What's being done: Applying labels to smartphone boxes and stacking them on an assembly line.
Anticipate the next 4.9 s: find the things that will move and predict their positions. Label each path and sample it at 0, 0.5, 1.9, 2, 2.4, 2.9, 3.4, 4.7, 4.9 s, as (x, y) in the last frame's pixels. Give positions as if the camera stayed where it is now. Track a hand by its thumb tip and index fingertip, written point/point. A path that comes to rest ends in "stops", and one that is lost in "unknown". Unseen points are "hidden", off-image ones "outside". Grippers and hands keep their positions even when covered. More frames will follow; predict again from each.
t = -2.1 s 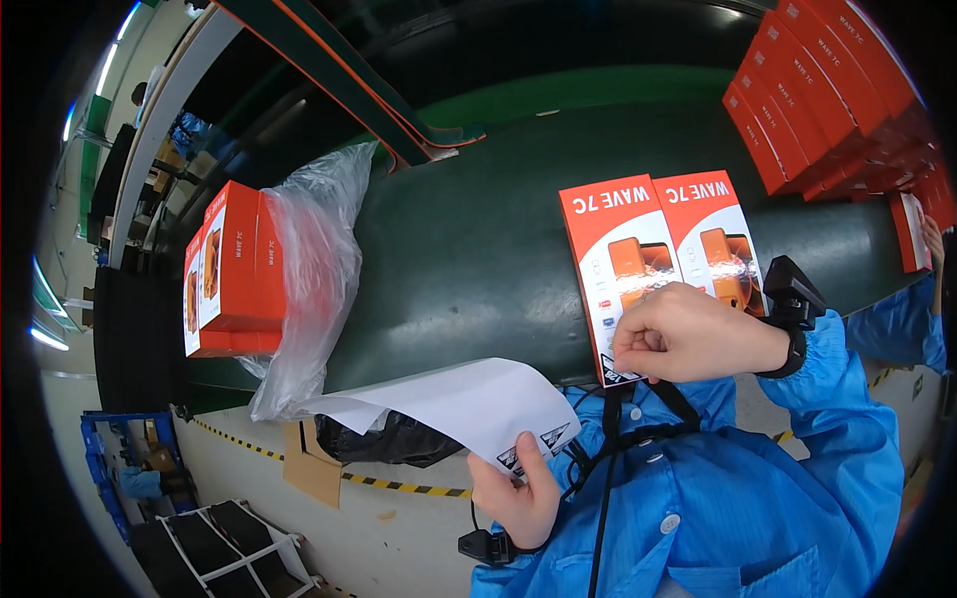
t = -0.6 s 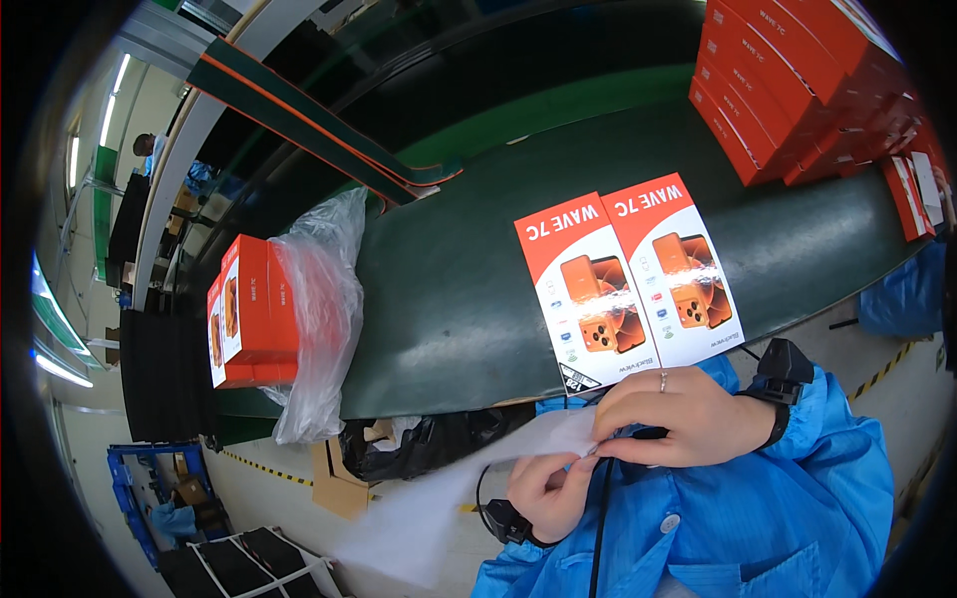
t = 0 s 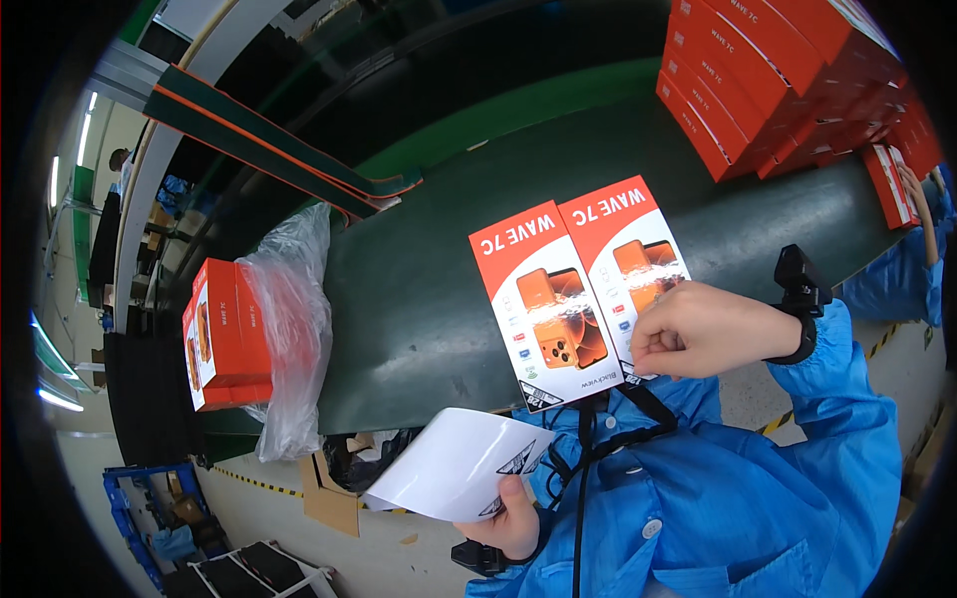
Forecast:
white label backing sheet: (464, 463) (453, 467) (498, 210) (517, 168) (538, 153) (470, 343) (390, 376) (469, 420) (468, 417)
red and white phone box: (544, 303) (544, 303) (560, 126) (590, 128) (613, 135) (618, 146) stops
red and white phone box: (628, 262) (628, 262) (658, 125) (662, 135) (689, 132) stops
left hand: (506, 472)/(466, 457) (500, 477)/(478, 459) (551, 215)/(557, 210) (583, 179)/(590, 183) (604, 177)/(614, 177) (561, 380)/(531, 357) (535, 424)/(518, 413) (520, 447)/(503, 435) (517, 454)/(502, 444)
right hand: (649, 369)/(657, 364) (648, 368)/(653, 363) (693, 156)/(670, 142) (689, 158)/(678, 144) (679, 178)/(667, 160) (580, 370)/(591, 342) (556, 422)/(563, 412) (551, 421)/(564, 395) (541, 415)/(545, 395)

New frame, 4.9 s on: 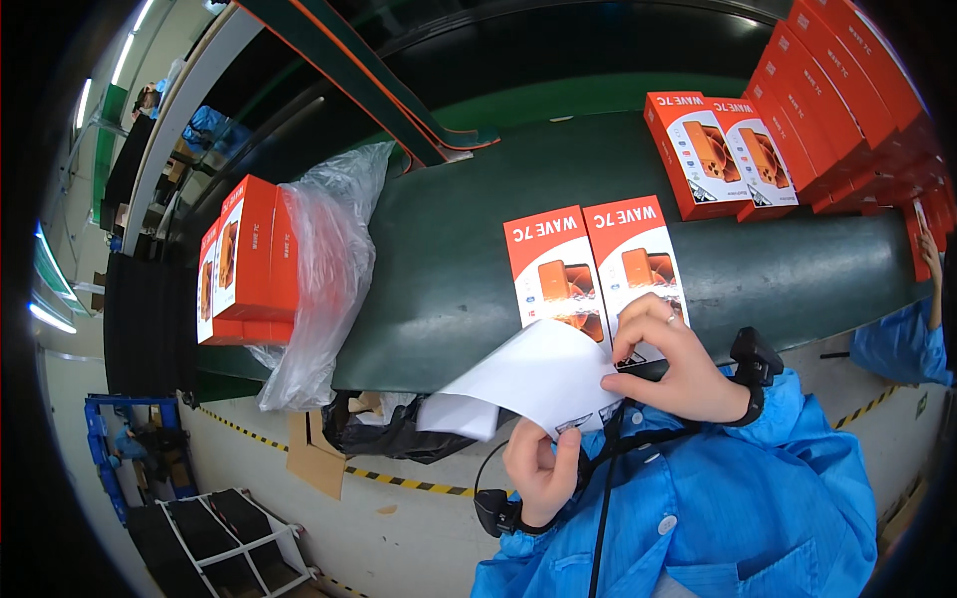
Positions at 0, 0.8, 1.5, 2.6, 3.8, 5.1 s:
white label backing sheet: (531, 381) (454, 429) (443, 413) (592, 214) (254, 375) (486, 532)
red and white phone box: (556, 275) (556, 275) (556, 275) (693, 132) (730, 127) (730, 127)
red and white phone box: (637, 266) (637, 266) (637, 266) (762, 129) (782, 133) (782, 133)
clear plastic bag of phone boxes: (314, 275) (314, 275) (314, 275) (314, 275) (350, 265) (558, 313)
red and white phone box: (208, 287) (208, 287) (208, 287) (208, 287) (223, 288) (548, 267)
red and white phone box: (239, 251) (239, 251) (239, 251) (239, 251) (254, 250) (700, 204)
left hand: (573, 429)/(557, 416) (534, 418)/(516, 406) (475, 424)/(446, 410) (667, 208)/(679, 206) (260, 329)/(277, 310) (547, 557)/(492, 519)
right hand: (612, 388)/(622, 366) (565, 417)/(565, 402) (553, 366)/(562, 360) (792, 185)/(800, 156) (343, 322)/(349, 274) (595, 549)/(607, 530)

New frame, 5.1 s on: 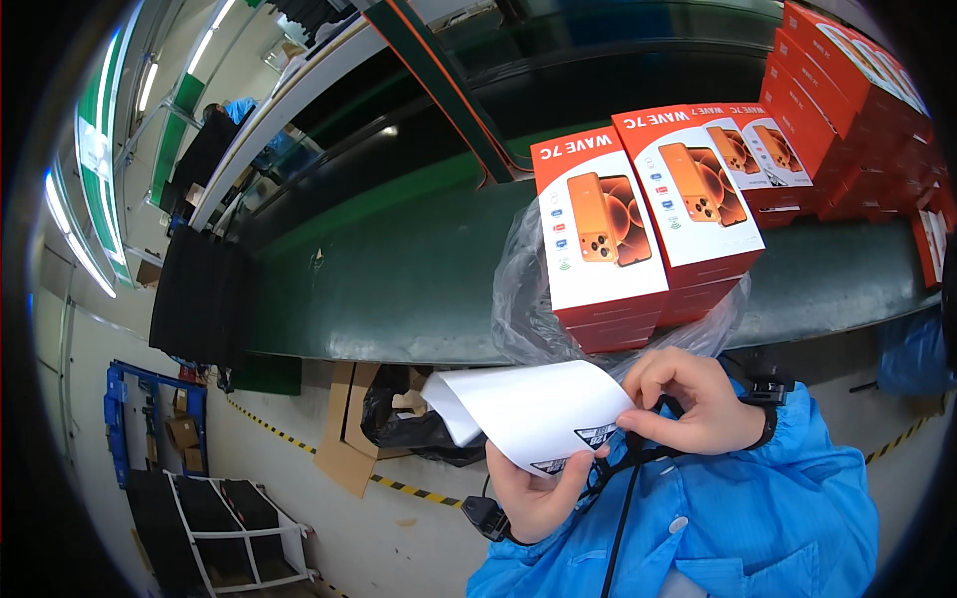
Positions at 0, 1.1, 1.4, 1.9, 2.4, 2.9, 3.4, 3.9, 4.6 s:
white label backing sheet: (535, 410) (470, 402) (466, 385) (465, 386) (599, 386) hidden hidden hidden (603, 374)
left hand: (585, 448)/(542, 402) (506, 414)/(485, 389) (503, 407)/(474, 381) (503, 406)/(457, 377) (598, 312)/(572, 264) (756, 240)/(743, 192) (750, 234)/(732, 185) (735, 232)/(715, 182) (615, 419)/(584, 365)
right hand: (628, 432)/(638, 408) (592, 293)/(602, 289) (584, 286)/(601, 293) (578, 292)/(609, 269) (670, 414)/(691, 395) (781, 377)/(792, 371) (738, 407)/(743, 394) (727, 420)/(729, 404) (696, 438)/(689, 419)

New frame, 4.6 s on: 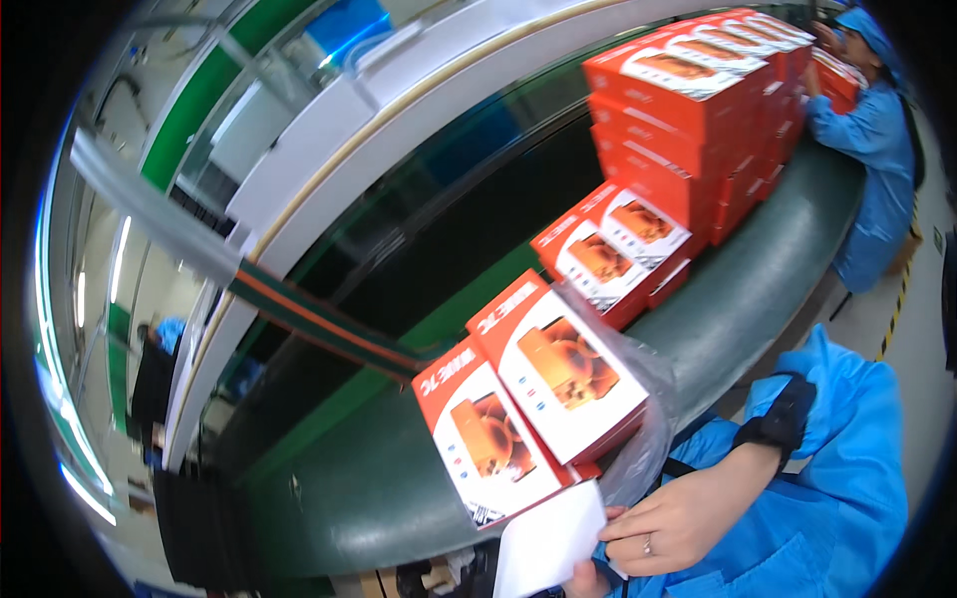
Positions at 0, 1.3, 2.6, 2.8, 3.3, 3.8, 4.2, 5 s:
white label backing sheet: (549, 541) (518, 591) hidden hidden hidden hidden hidden hidden
red and white phone box: (481, 434) (481, 434) (481, 434) (481, 434) (565, 237) (586, 234) (578, 240) (578, 240)
red and white phone box: (559, 363) (559, 363) (559, 363) (559, 363) (630, 191) (639, 200) (629, 201) (629, 201)
left hand: (586, 558)/(539, 530) (529, 597)/(479, 582) (412, 580)/(412, 580) (458, 551)/(426, 509) (567, 285)/(536, 257) (576, 279)/(545, 245) (569, 407)/(546, 359) (581, 407)/(553, 354)
right hand: (645, 560)/(631, 550) (570, 440)/(590, 405) (669, 412)/(640, 330) (630, 431)/(610, 339) (672, 236)/(668, 192) (688, 237)/(688, 219) (571, 141)/(573, 129) (387, 44)/(390, 45)

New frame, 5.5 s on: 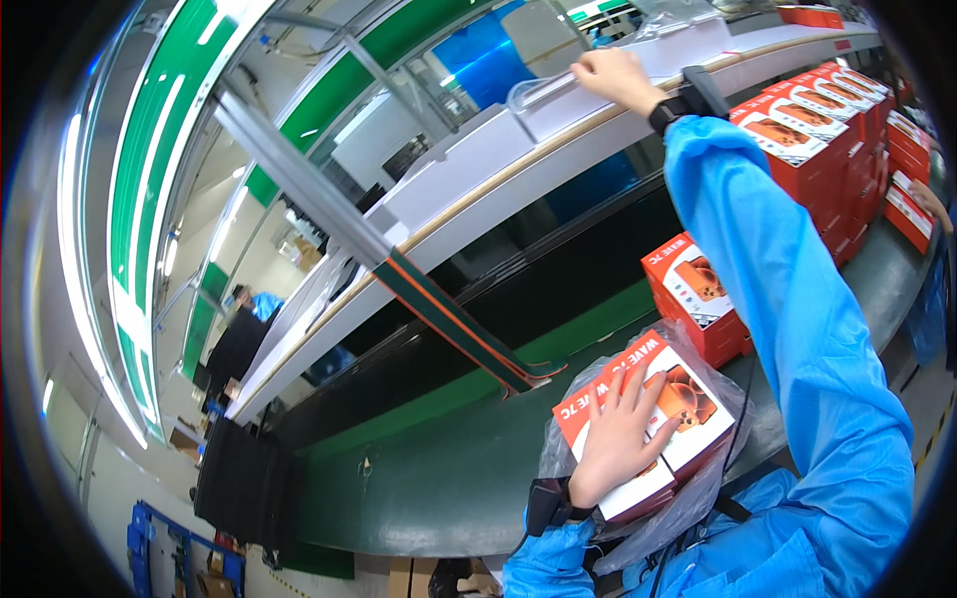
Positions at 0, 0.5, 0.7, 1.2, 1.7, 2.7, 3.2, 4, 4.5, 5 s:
sheet of black triangular labels: hidden hidden hidden (327, 281) (323, 280) (660, 418) (758, 417) (723, 498) (674, 511) (627, 562)
left hand: (674, 423)/(660, 376) (355, 371)/(348, 366) (334, 371)/(322, 369) (329, 343)/(316, 331) (325, 332)/(323, 318) (714, 550)/(720, 537) (733, 535)/(716, 505) (708, 541)/(690, 537) (703, 545)/(685, 543) (633, 584)/(625, 575)
right hand: (577, 68)/(586, 68) (604, 162)/(599, 131) (730, 326)/(720, 296) (820, 290)/(815, 276) (878, 253)/(873, 245) (730, 492)/(707, 470) (765, 482)/(776, 446) (740, 515)/(733, 503) (705, 537)/(701, 527) (658, 536)/(656, 527)

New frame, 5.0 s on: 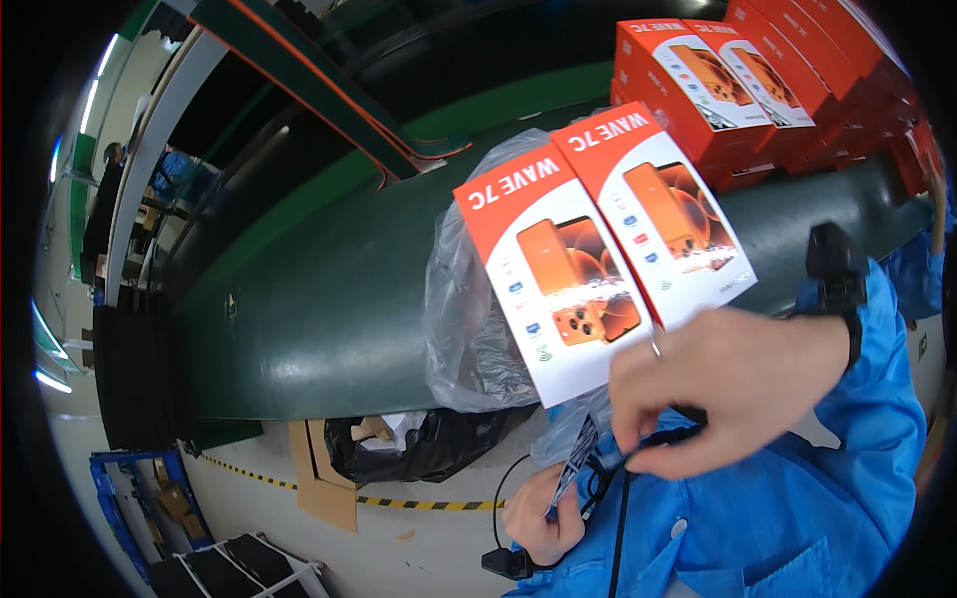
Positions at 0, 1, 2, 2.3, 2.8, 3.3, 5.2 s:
sheet of black triangular labels: (574, 463) (550, 477) (669, 437) (683, 423) (661, 392) (660, 410) (728, 189)
left hand: (572, 480)/(564, 469) (563, 486)/(544, 471) (660, 450)/(612, 453) (670, 436)/(630, 443) (626, 425)/(604, 424) (628, 452)/(596, 448) (655, 89)/(659, 84)
right hand: (650, 458)/(647, 440) (575, 387)/(583, 359) (692, 434)/(686, 409) (700, 424)/(703, 399) (710, 417)/(715, 399) (688, 297)/(693, 304) (816, 182)/(813, 171)

